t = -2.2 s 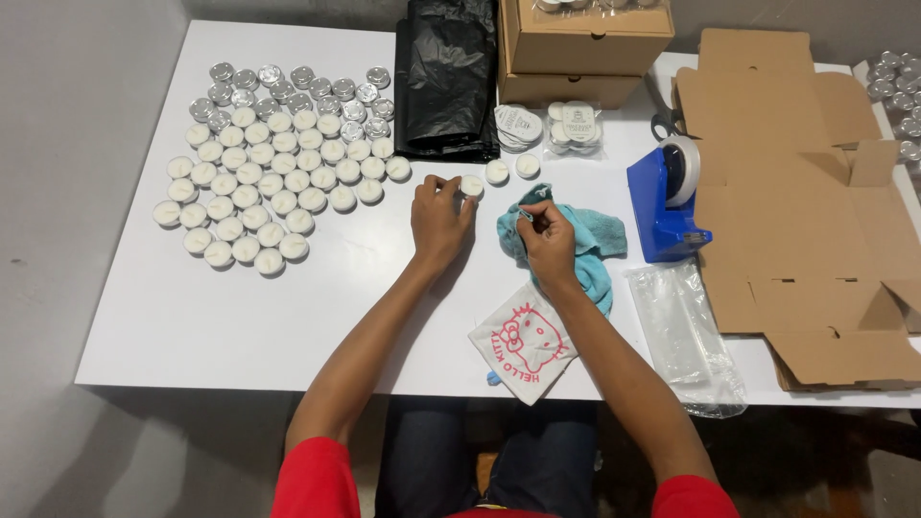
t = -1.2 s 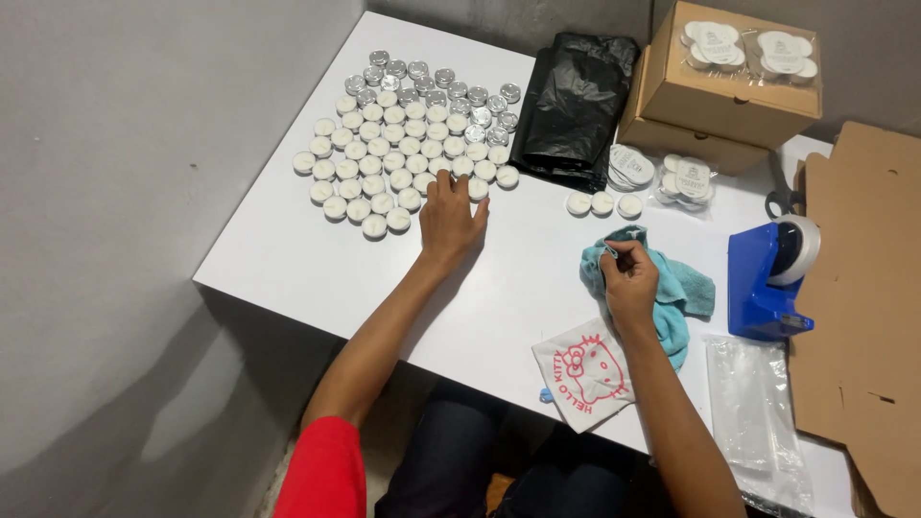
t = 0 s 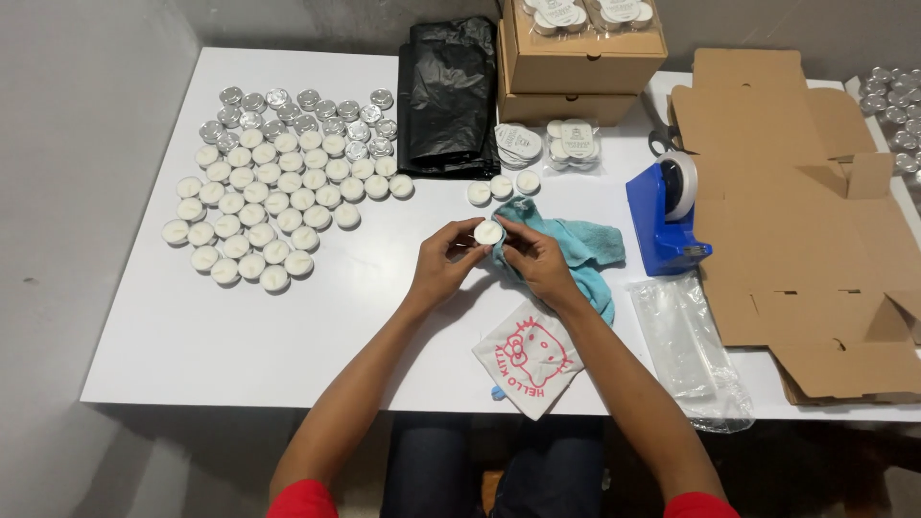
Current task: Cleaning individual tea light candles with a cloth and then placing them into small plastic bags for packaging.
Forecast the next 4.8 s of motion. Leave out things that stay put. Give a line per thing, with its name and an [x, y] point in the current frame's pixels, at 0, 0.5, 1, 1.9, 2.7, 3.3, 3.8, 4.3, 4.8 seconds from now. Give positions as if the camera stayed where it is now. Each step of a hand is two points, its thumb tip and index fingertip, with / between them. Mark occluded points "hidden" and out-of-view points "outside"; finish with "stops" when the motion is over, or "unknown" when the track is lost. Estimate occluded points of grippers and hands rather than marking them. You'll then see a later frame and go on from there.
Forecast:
right hand: [498, 247]/[497, 216] [496, 252]/[491, 231] [502, 250]/[498, 236] [505, 250]/[505, 239] [506, 252]/[498, 234] [496, 248]/[492, 228] [506, 247]/[499, 234] stops

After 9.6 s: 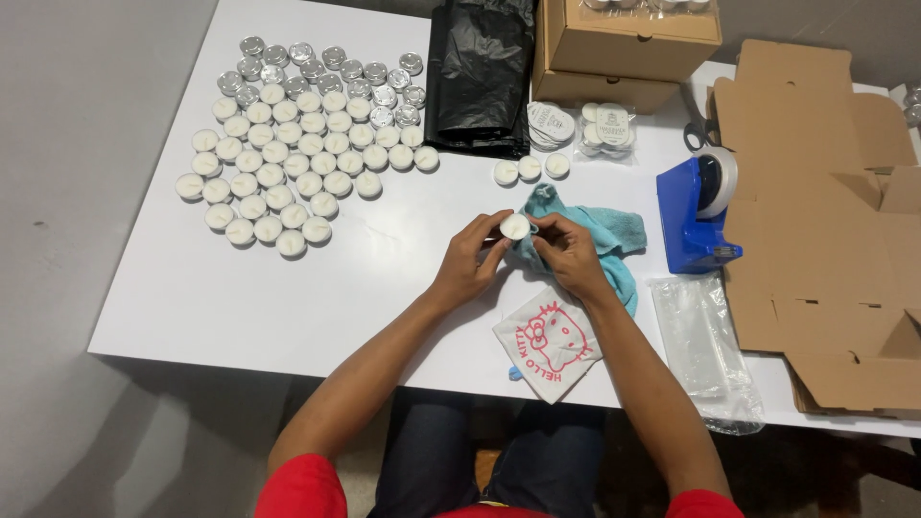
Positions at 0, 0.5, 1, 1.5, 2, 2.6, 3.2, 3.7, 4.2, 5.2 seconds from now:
white tea light candle: [514, 226] [517, 228] [515, 227] [517, 221] [514, 227] [513, 229] [517, 224] [514, 225] [514, 226] [501, 192]
left hand: [506, 238]/[511, 210] [507, 239]/[513, 211] [503, 238]/[512, 207] [511, 240]/[509, 210] [507, 240]/[512, 211] [504, 241]/[515, 212] [506, 237]/[510, 208] [507, 239]/[510, 209] [504, 239]/[512, 207] [498, 207]/[488, 187]
right hand: [530, 236]/[525, 220] [527, 239]/[525, 219] [528, 238]/[524, 219] [528, 234]/[527, 215] [530, 236]/[525, 221] [530, 238]/[526, 221] [530, 234]/[523, 210] [526, 237]/[522, 217] [530, 234]/[525, 218] [551, 219]/[547, 210]

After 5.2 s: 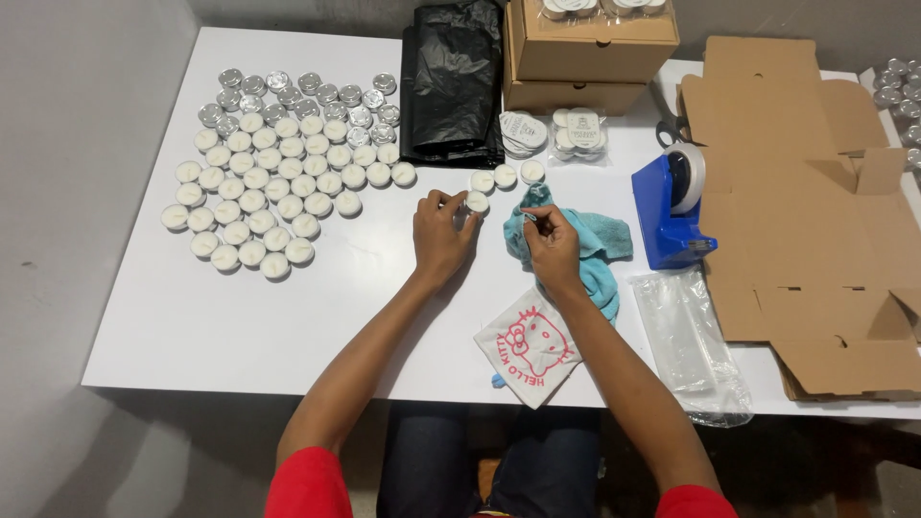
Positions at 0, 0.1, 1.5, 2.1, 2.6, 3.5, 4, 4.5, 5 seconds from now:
teal and white Hello Kitty cloth: [564, 292] [562, 293] [744, 251] [781, 268] stops
small clear plastic bag: hidden hidden hidden hidden [687, 349] [682, 343] [686, 362] [801, 477] [554, 271]
left hand: [475, 215]/[464, 197] [475, 215]/[462, 197] [460, 216]/[459, 201] [457, 213]/[460, 200] [456, 212]/[459, 201] [455, 209]/[458, 199] [453, 211]/[458, 200] [456, 210]/[461, 197] [472, 225]/[496, 210]
right hand: [528, 224]/[523, 216] [527, 225]/[522, 218] [755, 289]/[764, 282] [776, 398]/[760, 409] [694, 384]/[721, 370] [717, 386]/[711, 403] [714, 409]/[725, 412] [846, 493]/[851, 498] [603, 278]/[620, 263]

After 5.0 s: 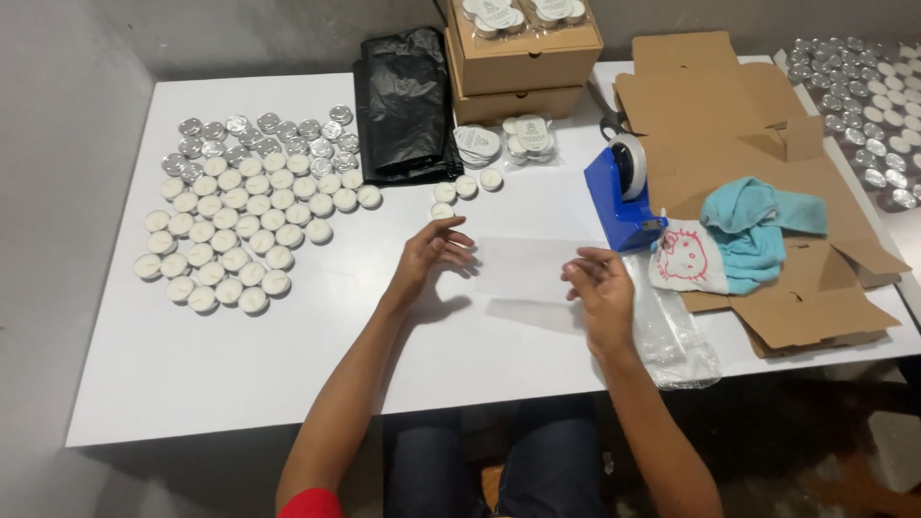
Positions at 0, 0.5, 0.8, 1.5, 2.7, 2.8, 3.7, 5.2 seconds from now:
white tea light candle: [442, 211] [442, 211] [442, 211] [510, 200] [499, 213] [499, 213] [477, 234] [428, 233]
small clear plastic bag: [524, 269] [457, 213] [440, 221] [456, 219] [461, 229] [461, 231] [459, 236] [466, 212]
left hand: [439, 235]/[461, 219] [426, 219]/[431, 209] [412, 216]/[414, 207] [429, 226]/[433, 216] [438, 230]/[442, 221] [441, 232]/[444, 223] [445, 236]/[456, 224] [417, 222]/[430, 208]
right hand: [569, 268]/[583, 253] [500, 198]/[497, 204] [448, 228]/[459, 214] [507, 215]/[512, 188] [498, 231]/[500, 198] [498, 232]/[500, 199] [487, 254]/[477, 217] [527, 199]/[520, 192]

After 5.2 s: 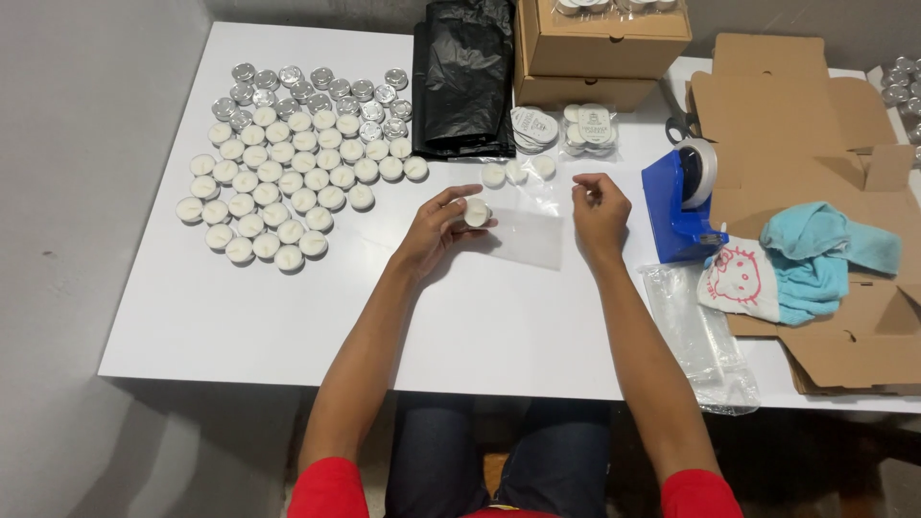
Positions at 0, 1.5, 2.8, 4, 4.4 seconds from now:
white tea light candle: [476, 214] [480, 216] [500, 237] [498, 237] [482, 225]
white tea light candle: [544, 167] [571, 194] [533, 212] [499, 209] [489, 199]
small clear plastic bag: [518, 197] [521, 202] [516, 219] [517, 224] [518, 208]
left hand: [467, 202]/[481, 188] [471, 211]/[481, 178] [489, 235]/[510, 212] [497, 229]/[513, 218] [472, 204]/[491, 201]
right hand: [581, 192]/[575, 183] [564, 207]/[572, 186] [535, 236]/[538, 196] [532, 231]/[518, 225] [562, 204]/[551, 198]

